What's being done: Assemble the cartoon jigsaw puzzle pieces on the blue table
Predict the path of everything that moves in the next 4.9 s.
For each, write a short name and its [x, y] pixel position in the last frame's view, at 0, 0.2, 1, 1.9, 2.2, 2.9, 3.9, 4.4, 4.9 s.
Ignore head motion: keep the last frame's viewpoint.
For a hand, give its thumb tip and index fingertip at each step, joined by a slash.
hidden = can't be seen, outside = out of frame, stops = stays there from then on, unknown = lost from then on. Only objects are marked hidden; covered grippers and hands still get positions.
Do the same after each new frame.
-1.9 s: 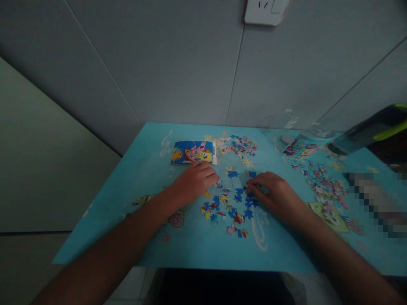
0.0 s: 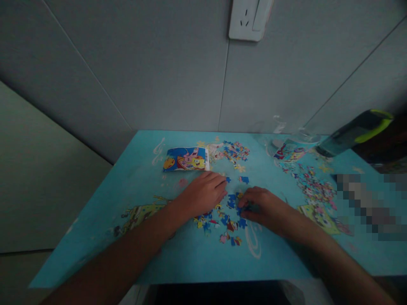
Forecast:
small blue puzzle piece: [240, 202] [239, 205] [227, 179] [241, 173] [240, 181] [225, 183] stops
left hand: [226, 194]/[228, 186] [224, 193]/[227, 187] [216, 194]/[221, 189] [214, 193]/[225, 188] [211, 192]/[223, 186] [219, 197]/[224, 187] stops
right hand: [243, 213]/[239, 211] [239, 212]/[237, 212] [230, 181]/[226, 180] [243, 176]/[239, 175] [243, 185]/[238, 183] [230, 192]/[223, 185] [233, 185]/[227, 182] stops

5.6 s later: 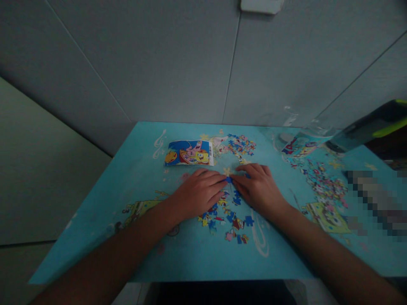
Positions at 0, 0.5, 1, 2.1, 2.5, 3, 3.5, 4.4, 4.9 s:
small blue puzzle piece: [230, 180] [229, 178] [239, 173] [237, 198] [237, 199] [236, 178] [232, 179] [236, 190] [238, 193]
left hand: [224, 194]/[229, 185] [226, 196]/[229, 183] [227, 200]/[233, 188] [227, 201]/[233, 187] [227, 202]/[232, 186] [228, 202]/[232, 187] [228, 202]/[232, 186] [226, 200]/[230, 185] [226, 198]/[230, 185]
right hand: [236, 182]/[230, 179] [235, 182]/[230, 180] [246, 178]/[238, 174] [240, 206]/[236, 200] [239, 205]/[237, 200] [239, 178]/[236, 179] [238, 178]/[234, 179] [240, 190]/[237, 192] [243, 180]/[237, 179]

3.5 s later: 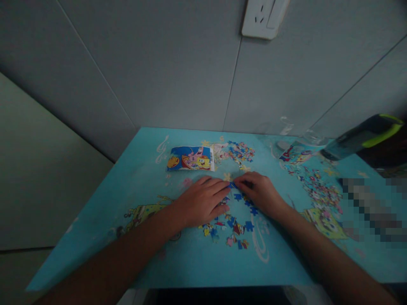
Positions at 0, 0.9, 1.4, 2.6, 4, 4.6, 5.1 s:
small blue puzzle piece: [233, 185] [237, 196] [238, 198] [238, 198] [238, 198] [238, 198] hidden
left hand: [229, 207]/[233, 192] [227, 206]/[231, 191] [226, 203]/[230, 191] [227, 205]/[230, 190] [225, 201]/[231, 190] [216, 179]/[227, 179] [215, 183]/[220, 180]
right hand: [238, 184]/[234, 185] [240, 196]/[237, 198] [243, 186]/[237, 185] [238, 192]/[235, 190] [245, 180]/[238, 175] [243, 190]/[244, 192] [242, 207]/[240, 209]

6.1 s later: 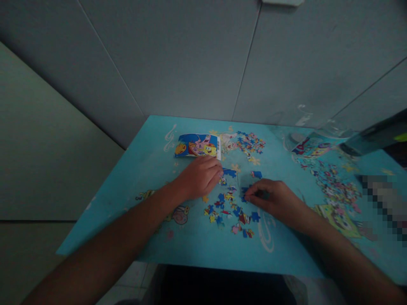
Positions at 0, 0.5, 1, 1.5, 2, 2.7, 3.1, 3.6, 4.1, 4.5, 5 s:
blue knobbed puzzle piece: [219, 220] [219, 220] [219, 220] [219, 220] [219, 220] [220, 220] [220, 222] [221, 223] [227, 210] [245, 182] [243, 177]
left hand: [222, 173]/[223, 175] [223, 175]/[223, 176] [223, 175]/[224, 176] [221, 173]/[225, 170] [221, 180]/[230, 177] [223, 180]/[230, 177] [223, 180]/[231, 176] [226, 182]/[232, 176] [225, 187]/[235, 179] [224, 185]/[237, 178] [216, 173]/[226, 173]
right hand: [249, 198]/[246, 199] [249, 198]/[246, 200] [248, 198]/[247, 200] [234, 212]/[231, 208] [227, 218]/[223, 213] [223, 228]/[218, 219] [224, 228]/[219, 221] [226, 228]/[221, 224] [232, 210]/[229, 213] [248, 182]/[247, 181] [247, 177]/[247, 177]

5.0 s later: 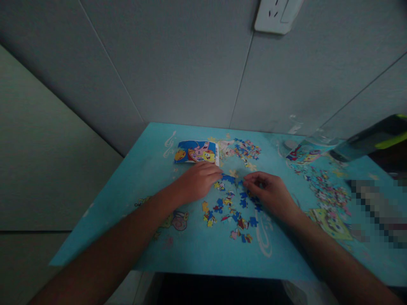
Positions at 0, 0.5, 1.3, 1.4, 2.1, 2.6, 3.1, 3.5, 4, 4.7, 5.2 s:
blue knobbed puzzle piece: [241, 182] [238, 180] [234, 179] [235, 179] [240, 177] [242, 187] [221, 227] stops
left hand: [215, 179]/[224, 179] [219, 185]/[229, 182] [219, 183]/[225, 181] [219, 183]/[225, 181] [221, 181]/[223, 179] [220, 183]/[222, 180] [220, 182]/[224, 180] [220, 185]/[226, 181] [221, 186]/[228, 182] stops
right hand: [245, 182]/[244, 183] [244, 182]/[242, 183] [239, 181]/[237, 181] [239, 181]/[237, 181] [243, 178]/[242, 179] [245, 187]/[244, 187] [228, 227]/[225, 230] [269, 179]/[265, 178] [263, 195]/[258, 196] [260, 201]/[257, 200] [264, 189]/[255, 184]

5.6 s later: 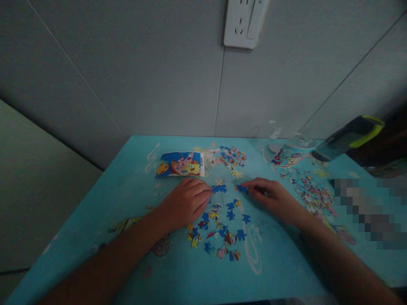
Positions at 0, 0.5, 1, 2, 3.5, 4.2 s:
left hand: [208, 200]/[215, 195] [209, 202]/[216, 196] [208, 202]/[215, 197] [210, 203]/[216, 198] [209, 202]/[215, 197] [200, 190]/[206, 186]
right hand: [248, 190]/[241, 187] [245, 192]/[239, 189] [247, 189]/[242, 189] [235, 204]/[229, 202] [241, 232]/[231, 232] [240, 237]/[234, 234]

